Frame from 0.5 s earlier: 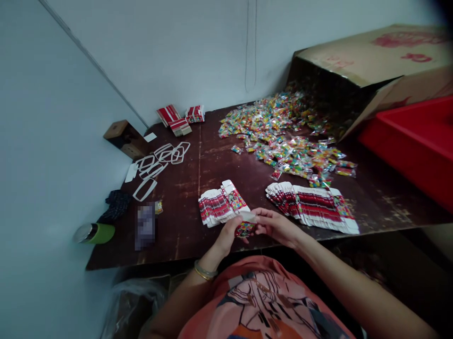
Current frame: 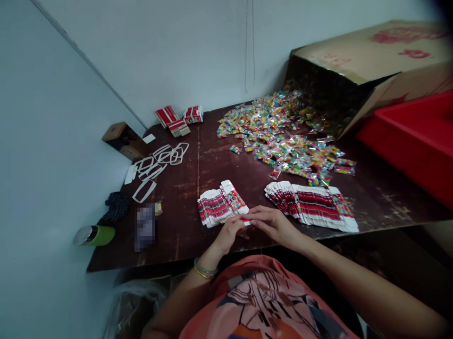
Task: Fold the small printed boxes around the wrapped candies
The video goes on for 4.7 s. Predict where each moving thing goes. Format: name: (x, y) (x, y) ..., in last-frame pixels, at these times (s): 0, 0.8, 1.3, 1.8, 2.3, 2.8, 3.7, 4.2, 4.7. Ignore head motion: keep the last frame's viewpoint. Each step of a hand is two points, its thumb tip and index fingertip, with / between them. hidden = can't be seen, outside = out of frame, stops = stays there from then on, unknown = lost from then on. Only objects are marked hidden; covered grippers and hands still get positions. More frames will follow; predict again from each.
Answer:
small colorful printed box: (235, 199) (235, 198) (235, 241) (254, 244) (264, 250) (263, 260) (263, 258) (261, 261) (236, 227)
left hand: (245, 223)/(254, 220) (230, 205)/(232, 205) (243, 227)/(245, 220) (266, 253)/(265, 244) (262, 249)/(258, 237) (259, 250)/(258, 240) (259, 247)/(261, 235) (259, 251)/(261, 236) (238, 235)/(239, 223)
right hand: (253, 222)/(242, 218) (274, 231)/(264, 221) (245, 244)/(236, 233) (253, 241)/(256, 244) (271, 234)/(272, 237) (262, 242)/(257, 247) (264, 244)/(260, 248) (264, 254)/(254, 253) (272, 170)/(271, 172)

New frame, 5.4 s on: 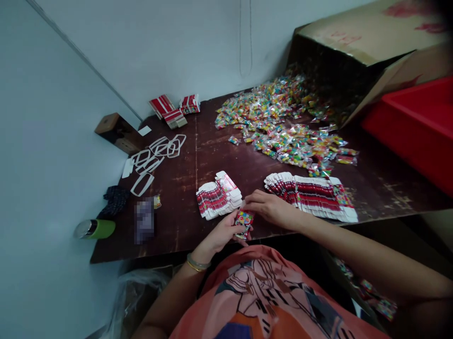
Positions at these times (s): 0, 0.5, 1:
left hand: (248, 229)/(249, 213) (252, 221)/(250, 210) (248, 217)/(251, 211)

